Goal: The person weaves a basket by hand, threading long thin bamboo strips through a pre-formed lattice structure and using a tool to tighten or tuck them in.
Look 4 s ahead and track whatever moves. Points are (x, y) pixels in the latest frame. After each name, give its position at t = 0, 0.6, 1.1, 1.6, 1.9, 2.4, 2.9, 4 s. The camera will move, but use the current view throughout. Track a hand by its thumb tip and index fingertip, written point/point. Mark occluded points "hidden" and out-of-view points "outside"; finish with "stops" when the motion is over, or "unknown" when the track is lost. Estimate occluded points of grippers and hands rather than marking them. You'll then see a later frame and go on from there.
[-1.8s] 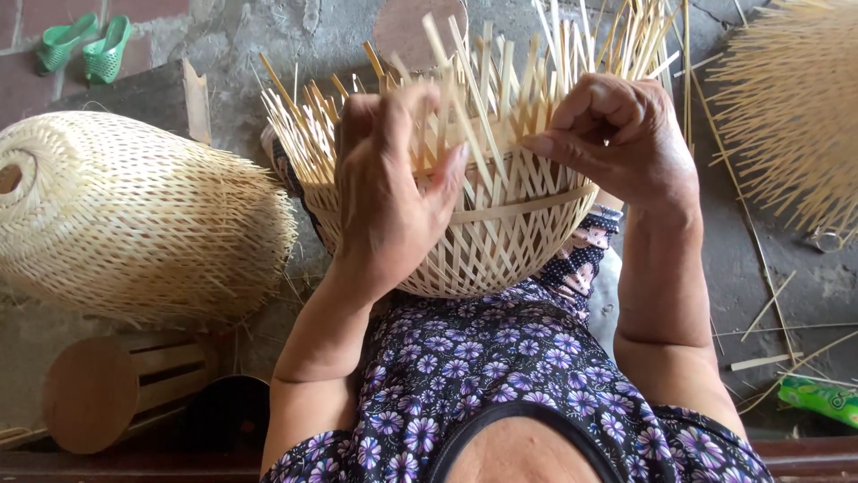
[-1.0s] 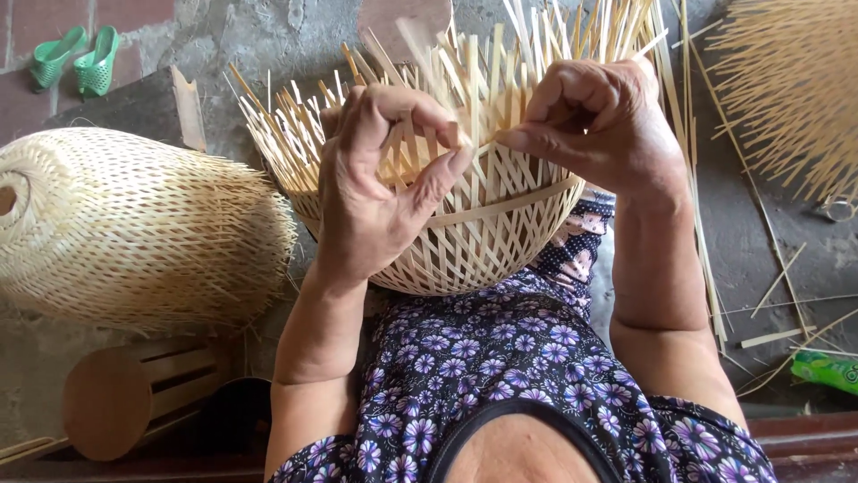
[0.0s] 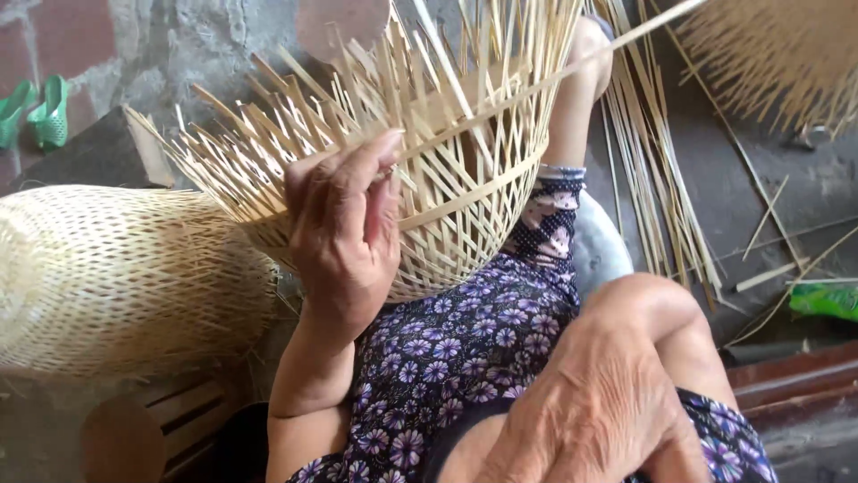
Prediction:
long thin bamboo strip: (556, 76) (606, 148) (629, 185) (630, 185) (577, 202) (586, 167) (570, 179) (673, 121)
left hand: (399, 173)/(385, 141) (438, 168)/(434, 156) (441, 172)/(431, 165) (456, 164)/(407, 98) (452, 181)/(427, 181) (475, 172)/(452, 157) (481, 172)/(471, 166) (478, 174)/(478, 149)
right hand: (561, 180)/(538, 174) (510, 156)/(528, 97) (448, 184)/(446, 136) (482, 179)/(485, 151) (471, 161)/(480, 142) (492, 154)/(500, 147) (501, 150)/(508, 136) (477, 130)/(469, 110)

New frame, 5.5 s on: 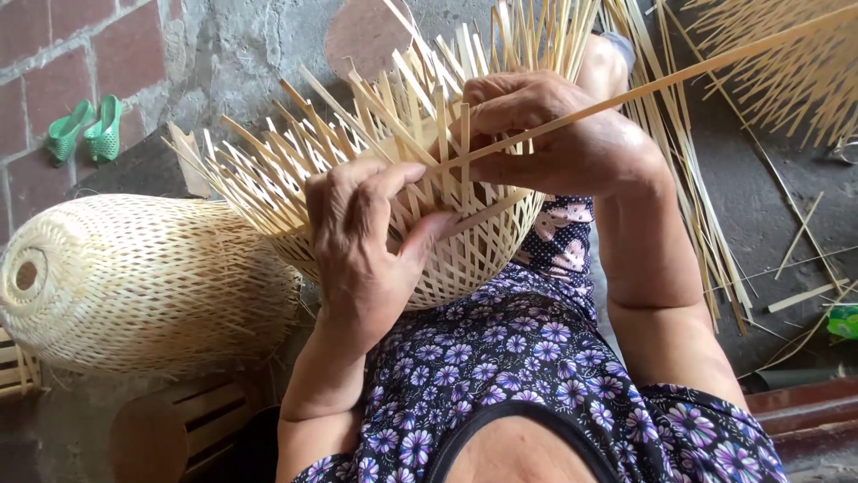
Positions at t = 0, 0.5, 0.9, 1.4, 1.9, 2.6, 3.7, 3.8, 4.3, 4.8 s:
unfinished woven bamboo basket: (409, 190) (404, 194) (396, 195) (396, 193) (393, 197) (389, 198) (401, 193) (395, 195) (389, 208) (370, 207)
long thin bamboo strip: (637, 93) (633, 112) (630, 182) (626, 143) (620, 165) (586, 201) (463, 136) (461, 138) (437, 153) (410, 171)
left hand: (457, 215)/(410, 170) (452, 207)/(412, 172) (454, 205)/(409, 179) (454, 203)/(413, 177) (456, 206)/(409, 181) (452, 194)/(409, 192) (341, 209)/(318, 202) (237, 221)/(208, 209) (282, 246)/(298, 231) (244, 221)/(233, 212)
right hand: (468, 172)/(481, 158) (475, 167)/(478, 146) (443, 188)/(449, 144) (456, 175)/(463, 152) (413, 187)/(422, 134) (462, 186)/(471, 175) (500, 108)/(522, 93) (494, 111)/(521, 95) (467, 226)/(514, 208) (419, 145)/(462, 141)

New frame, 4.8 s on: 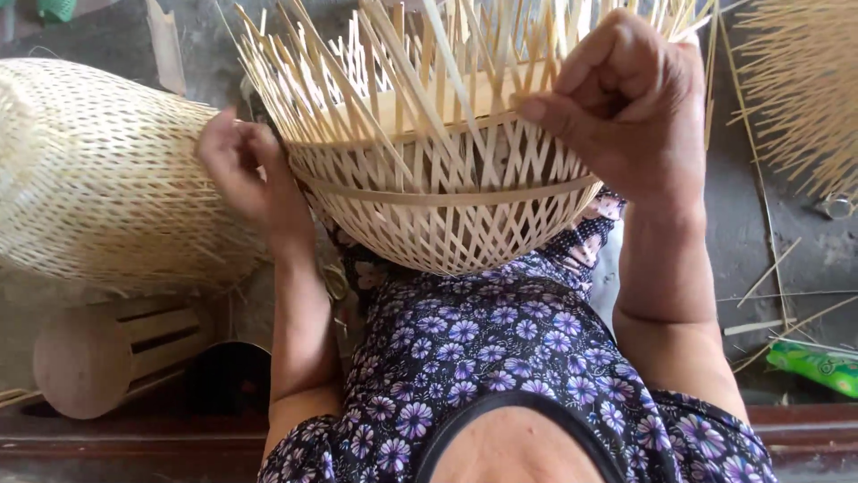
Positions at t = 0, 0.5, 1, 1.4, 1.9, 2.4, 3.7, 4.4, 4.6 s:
long thin bamboo strip: (503, 118) (508, 122) (512, 118) (506, 116) (519, 120) (525, 120) (523, 115) (514, 122) (508, 124)
left hand: (258, 127)/(242, 112) (471, 211)/(447, 230) (463, 206)/(443, 223) (474, 326)/(457, 239) (483, 326)/(462, 226) (355, 165)/(343, 151) (425, 105)/(395, 87) (453, 99)/(412, 41) (449, 112)/(431, 98)
right hand: (526, 91)/(577, 99) (531, 102)/(585, 102) (537, 99)/(588, 102) (530, 88)/(585, 97) (546, 98)/(598, 98) (548, 98)/(600, 98) (547, 99)/(596, 104) (542, 106)/(587, 114) (538, 103)/(585, 110)

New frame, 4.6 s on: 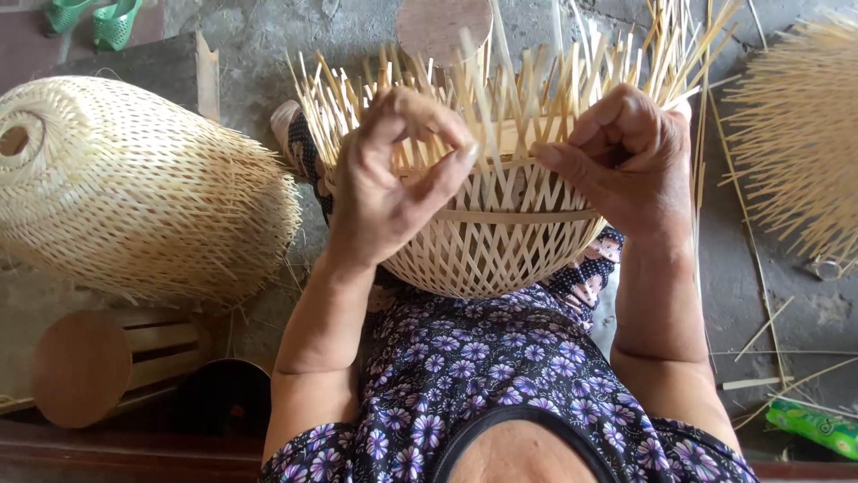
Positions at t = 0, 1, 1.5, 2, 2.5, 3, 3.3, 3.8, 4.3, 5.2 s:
unfinished woven bamboo basket: (469, 185) (484, 182) (488, 182) (511, 171) (506, 173) (498, 172) (497, 171) (492, 178) (484, 182) (487, 185)
long thin bamboo strip: (520, 161) (690, 150) (718, 186) (715, 186) (713, 199) (706, 202) (693, 217) (691, 168) (682, 163) (680, 229)
left hand: (476, 144)/(462, 131) (498, 174)/(503, 139) (512, 177)/(513, 154) (514, 161)/(506, 144) (517, 167)/(511, 153) (518, 156)/(516, 144) (521, 157)/(511, 149) (506, 171)/(504, 146) (513, 176)/(501, 149) (477, 166)/(485, 108)
right hand: (546, 145)/(585, 153) (582, 163)/(623, 157) (581, 165)/(601, 152) (564, 149)/(581, 111) (544, 174)/(555, 140) (538, 171)/(551, 159) (552, 174)/(560, 153) (539, 175)/(561, 171) (550, 165)/(569, 154) (547, 163)/(569, 149)

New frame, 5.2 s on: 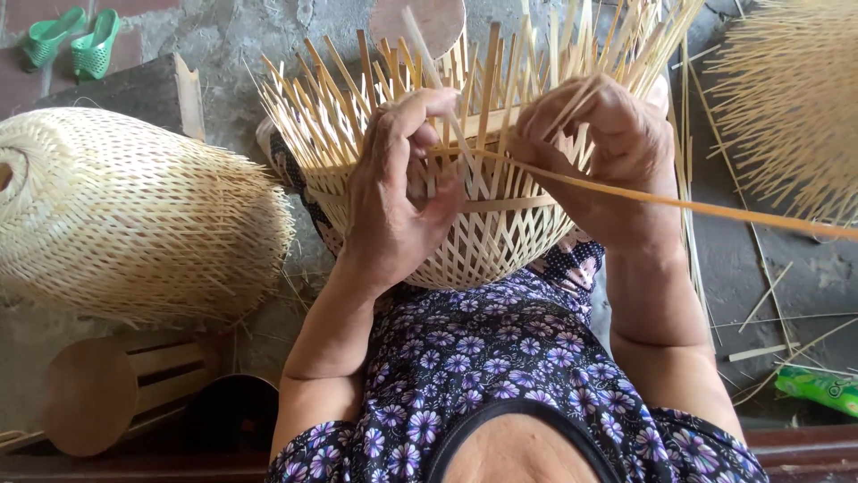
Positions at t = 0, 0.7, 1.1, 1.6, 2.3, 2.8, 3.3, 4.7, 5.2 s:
long thin bamboo strip: (657, 200) (646, 124) (606, 325) (662, 278) (656, 166) (585, 311) (662, 208) (677, 133) (683, 151)
left hand: (450, 159)/(443, 100) (451, 146)/(441, 158) (461, 152)/(463, 138) (497, 176)/(474, 168) (492, 157)/(450, 86) (494, 175)/(493, 171) (504, 160)/(493, 147) (493, 172)/(477, 136) (487, 168)/(478, 139)
right hand: (511, 148)/(530, 132) (508, 127)/(539, 124) (494, 167)/(501, 148) (491, 166)/(514, 153) (530, 191)/(529, 168) (510, 149)/(533, 147) (526, 151)/(533, 137) (517, 138)/(541, 92) (503, 131)/(516, 73)

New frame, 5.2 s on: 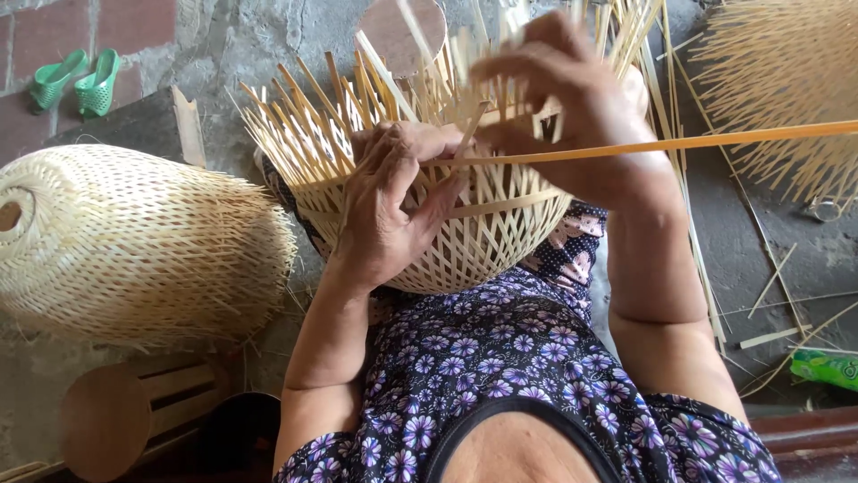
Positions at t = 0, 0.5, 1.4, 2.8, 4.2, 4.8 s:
long thin bamboo strip: (650, 146) (644, 157) (647, 188) (708, 75) (499, 125) (498, 132)
left hand: (466, 172)/(453, 146) (471, 174)/(461, 148) (476, 170)/(429, 123) (427, 154)/(418, 126) (462, 329)/(417, 222) (416, 309)/(382, 186)
right hand: (477, 136)/(485, 80) (481, 150)/(494, 125) (482, 146)/(480, 126) (513, 131)/(557, 119) (523, 106)/(547, 97) (521, 113)/(551, 105)

